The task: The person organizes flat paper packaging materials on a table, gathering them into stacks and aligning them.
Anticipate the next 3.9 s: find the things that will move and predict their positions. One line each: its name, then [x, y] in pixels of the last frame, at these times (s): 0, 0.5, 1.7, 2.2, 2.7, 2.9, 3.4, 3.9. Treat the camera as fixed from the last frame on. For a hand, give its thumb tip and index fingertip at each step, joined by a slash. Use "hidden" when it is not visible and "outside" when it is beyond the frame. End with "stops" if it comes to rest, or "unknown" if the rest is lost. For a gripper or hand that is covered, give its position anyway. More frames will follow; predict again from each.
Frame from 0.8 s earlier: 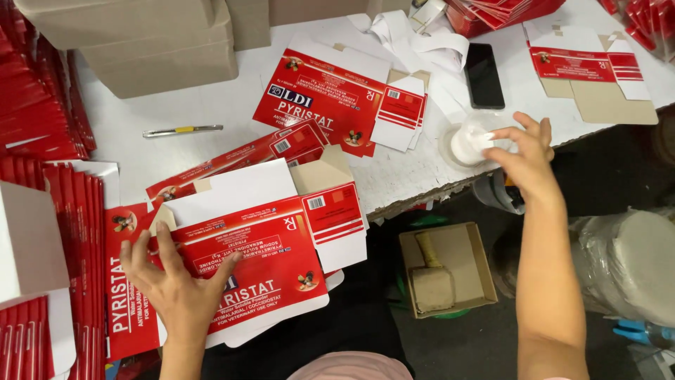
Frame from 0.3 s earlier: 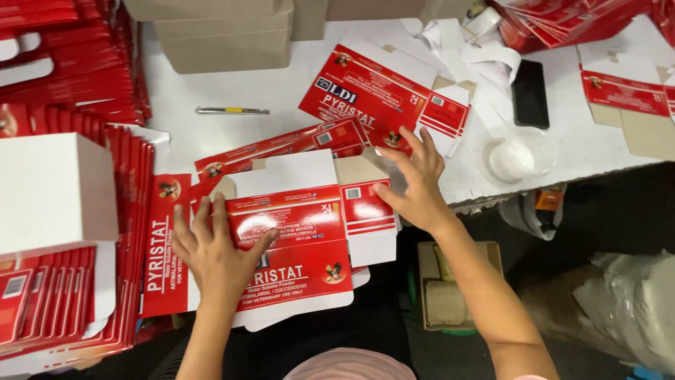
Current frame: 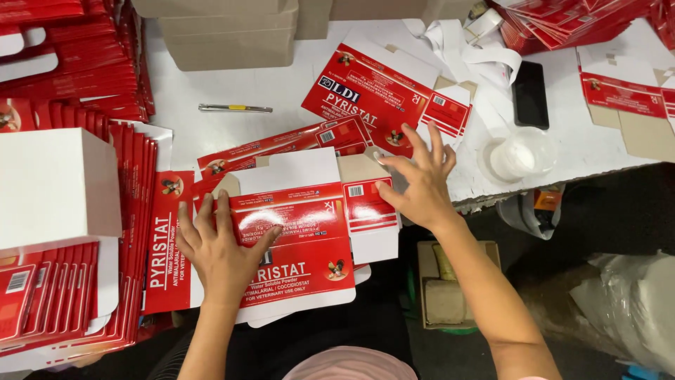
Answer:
red Pyristat carton: [293, 232] [290, 236] [284, 241] [290, 248] [278, 240] [286, 240] [292, 260] [294, 240]
left hand: [279, 231]/[221, 195] [276, 227]/[215, 199] [231, 221]/[201, 207] [212, 208]/[215, 204] [279, 217]/[219, 185] [281, 218]/[220, 181] [287, 219]/[228, 185] [296, 213]/[243, 148]
right hand: [379, 189]/[381, 162] [265, 214]/[243, 187] [348, 164]/[373, 119] [348, 161]/[352, 127] [314, 188]/[298, 166] [340, 206]/[324, 188] [382, 164]/[385, 123] [372, 171]/[397, 139]

